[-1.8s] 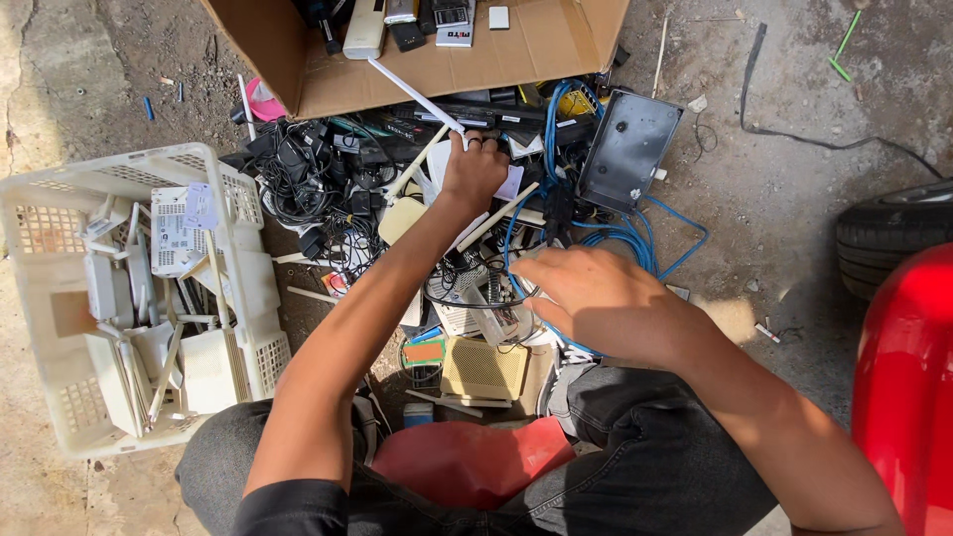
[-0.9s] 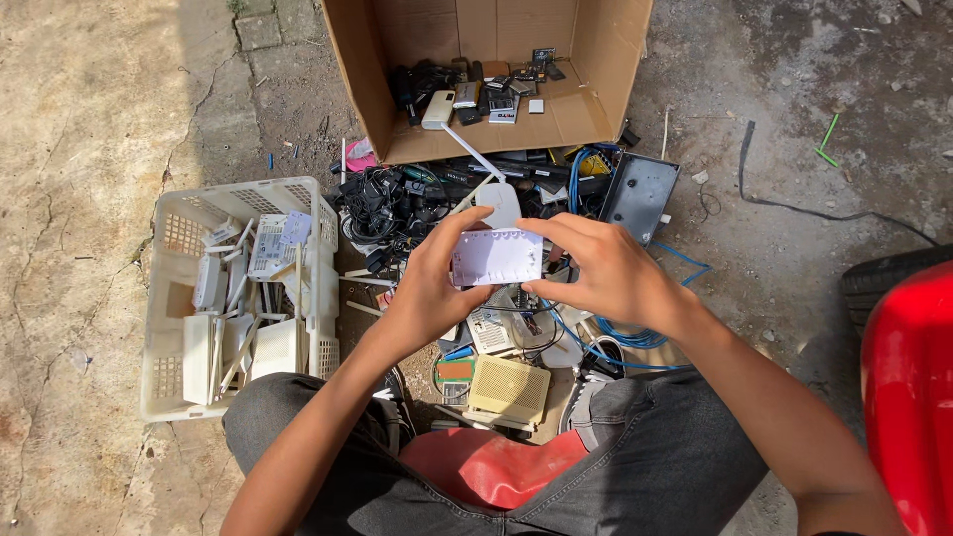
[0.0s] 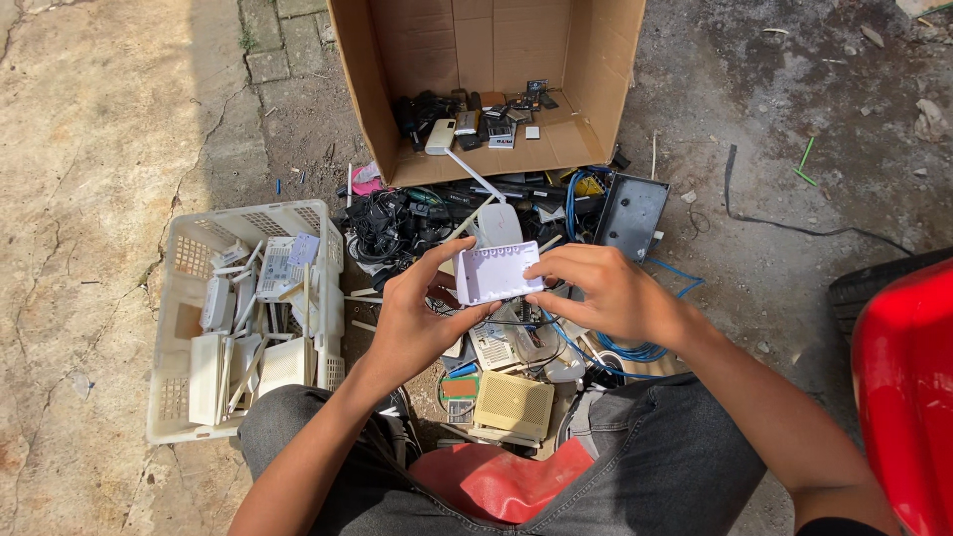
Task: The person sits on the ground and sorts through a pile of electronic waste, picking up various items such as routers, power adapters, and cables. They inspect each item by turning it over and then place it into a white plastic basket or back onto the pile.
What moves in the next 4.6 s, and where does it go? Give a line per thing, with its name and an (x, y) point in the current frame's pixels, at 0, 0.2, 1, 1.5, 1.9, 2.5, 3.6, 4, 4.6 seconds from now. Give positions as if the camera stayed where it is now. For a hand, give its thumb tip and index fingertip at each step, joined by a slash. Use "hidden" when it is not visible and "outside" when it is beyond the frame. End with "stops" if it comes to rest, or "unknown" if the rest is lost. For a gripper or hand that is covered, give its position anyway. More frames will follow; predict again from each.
small white plastic device casing: (499, 272) (499, 270) (494, 264) (496, 261) (499, 262) (503, 252) (499, 245) (504, 245) (501, 253)
left hand: (489, 306)/(470, 238) (490, 306)/(469, 238) (482, 300)/(460, 244) (481, 299)/(458, 239) (486, 300)/(463, 239) (488, 287)/(464, 234) (461, 237)/(469, 269) (468, 249)/(474, 257) (459, 246)/(474, 274)
right hand: (534, 296)/(523, 278) (533, 294)/(519, 272) (531, 284)/(519, 260) (534, 283)/(523, 254) (535, 275)/(523, 249) (538, 268)/(524, 232) (526, 279)/(515, 216) (534, 272)/(519, 211) (535, 279)/(518, 223)

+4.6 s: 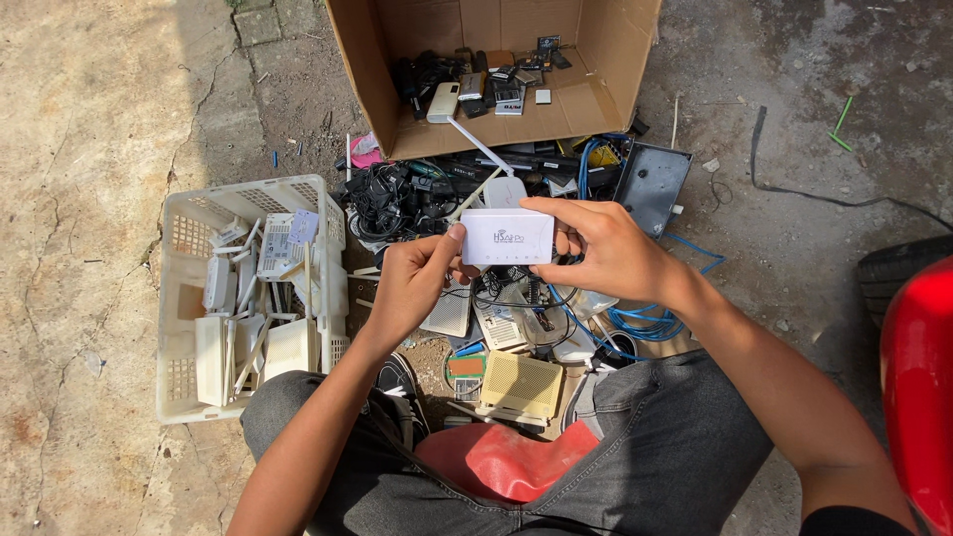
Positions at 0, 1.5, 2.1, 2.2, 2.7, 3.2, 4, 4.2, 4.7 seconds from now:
small white plastic device casing: (506, 237) (506, 243) (506, 245) (506, 246) (507, 247) (508, 247) (489, 210) (488, 192) (488, 164)
left hand: (460, 230)/(476, 260) (483, 274)/(468, 233) (473, 277)/(469, 217) (472, 279)/(470, 219) (472, 276)/(470, 217) (471, 280)/(469, 220) (479, 249)/(452, 199) (479, 229)/(452, 179) (472, 192)/(449, 136)
right hand: (543, 265)/(524, 204) (543, 268)/(526, 211) (541, 269)/(522, 210) (541, 269)/(522, 211) (541, 270)/(520, 212) (544, 271)/(521, 213) (525, 226)/(516, 167) (523, 210)/(521, 155) (528, 200)/(529, 136)

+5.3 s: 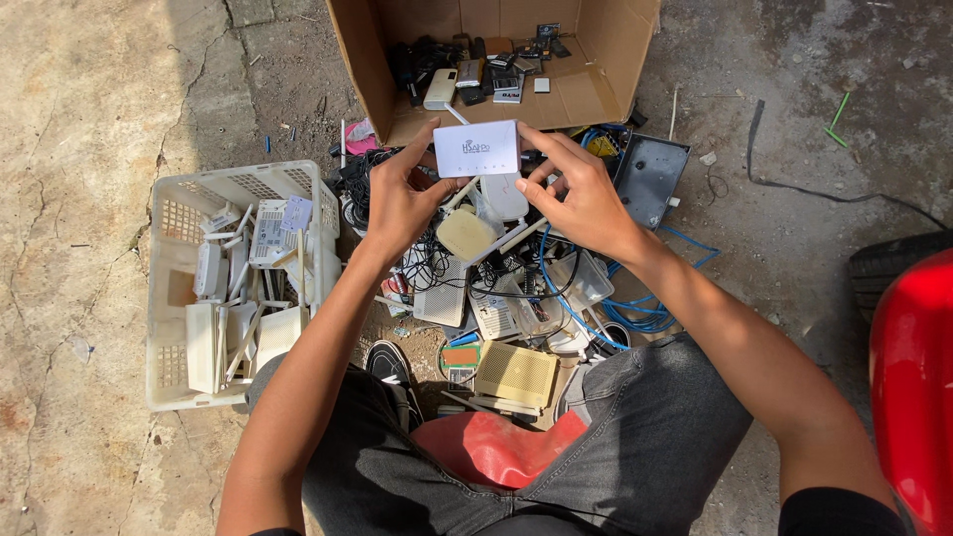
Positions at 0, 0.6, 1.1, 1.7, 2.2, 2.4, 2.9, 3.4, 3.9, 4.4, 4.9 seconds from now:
small white plastic device casing: (476, 149) (483, 162) (473, 173) (480, 176) (479, 168) (491, 164) (487, 136) (500, 171) (495, 211) (350, 249) (267, 278)
left hand: (465, 177)/(433, 120) (453, 149)/(448, 205) (437, 138)/(441, 215) (448, 147)/(449, 223) (444, 144)/(451, 204) (465, 146)/(459, 177) (473, 133)/(461, 131) (459, 170)/(459, 176) (491, 228)/(465, 206) (348, 275)/(336, 251) (285, 287)/(259, 297)
right hand: (524, 178)/(522, 124) (523, 180)/(514, 151) (516, 192)/(514, 172) (515, 189)/(514, 171) (514, 184)/(515, 152) (517, 180)/(507, 142) (525, 124)/(518, 111) (529, 187)/(528, 146) (516, 222)/(522, 190) (369, 261)/(372, 222) (307, 306)/(304, 276)

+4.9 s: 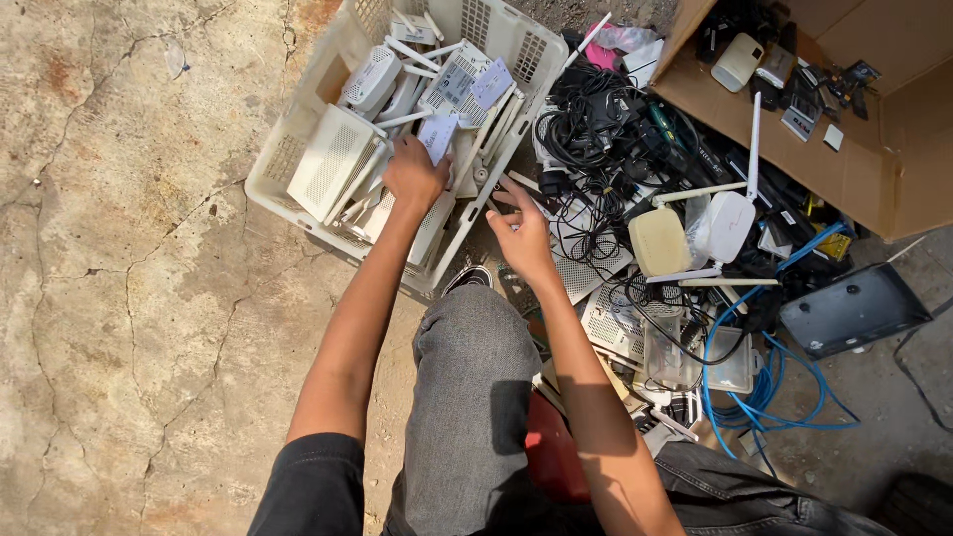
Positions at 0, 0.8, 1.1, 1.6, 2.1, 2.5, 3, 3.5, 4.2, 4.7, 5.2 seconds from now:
white router with two antennas and red scribble: (725, 226) (725, 226) (725, 226) (725, 226) (737, 223) (734, 218) (828, 282) (912, 316) (938, 354) (918, 361) (905, 361)
left hand: (449, 159)/(416, 148) (594, 224)/(584, 208) (677, 262)/(666, 242) (630, 302)/(621, 300) (746, 256)/(722, 188) (722, 264)/(747, 176) (780, 335)/(889, 236) (858, 396)/outside (861, 342)/(896, 251) (840, 326)/(899, 258) (819, 343)/(896, 292)
right hand: (491, 214)/(504, 177) (593, 236)/(585, 227) (671, 281)/(663, 269) (726, 311)/(719, 298) (735, 315)/(726, 302) (727, 309)/(720, 297) (871, 321)/(851, 299) outside outside outside outside

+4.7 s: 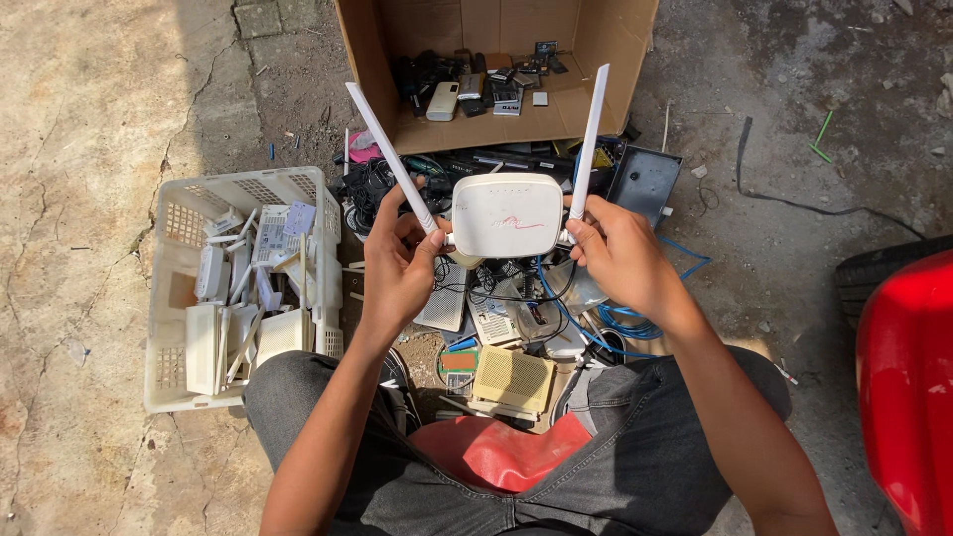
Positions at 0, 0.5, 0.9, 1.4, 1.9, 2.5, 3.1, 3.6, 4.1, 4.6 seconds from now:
left hand: (437, 228)/(416, 175) (450, 244)/(442, 190) (447, 224)/(461, 214) (442, 219)/(459, 218) (428, 220)/(445, 220) (414, 212)/(432, 218) (417, 216)/(434, 219) (436, 223)/(452, 214) (450, 233)/(452, 215) (453, 240)/(455, 221)

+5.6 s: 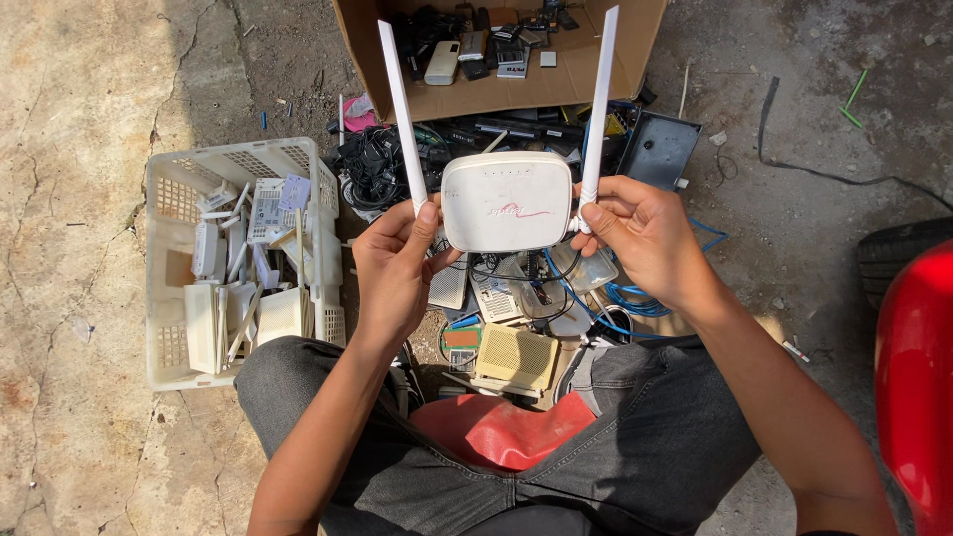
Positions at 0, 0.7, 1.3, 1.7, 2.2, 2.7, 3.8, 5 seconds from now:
white router with two antennas and red scribble: (506, 201) (509, 198) (507, 193) (491, 197) (511, 194) (517, 201) (524, 181) (518, 231)
left hand: (429, 207)/(440, 198) (447, 210)/(433, 189) (447, 216)/(429, 191) (441, 205)/(419, 169) (440, 211)/(430, 182) (434, 215)/(432, 197) (444, 209)/(411, 202) (424, 223)/(397, 195)
right hand: (582, 205)/(571, 195) (580, 206)/(572, 191) (582, 211)/(579, 170) (567, 229)/(571, 180) (584, 205)/(587, 169) (586, 209)/(586, 187) (629, 163)/(635, 171) (636, 170)/(626, 175)

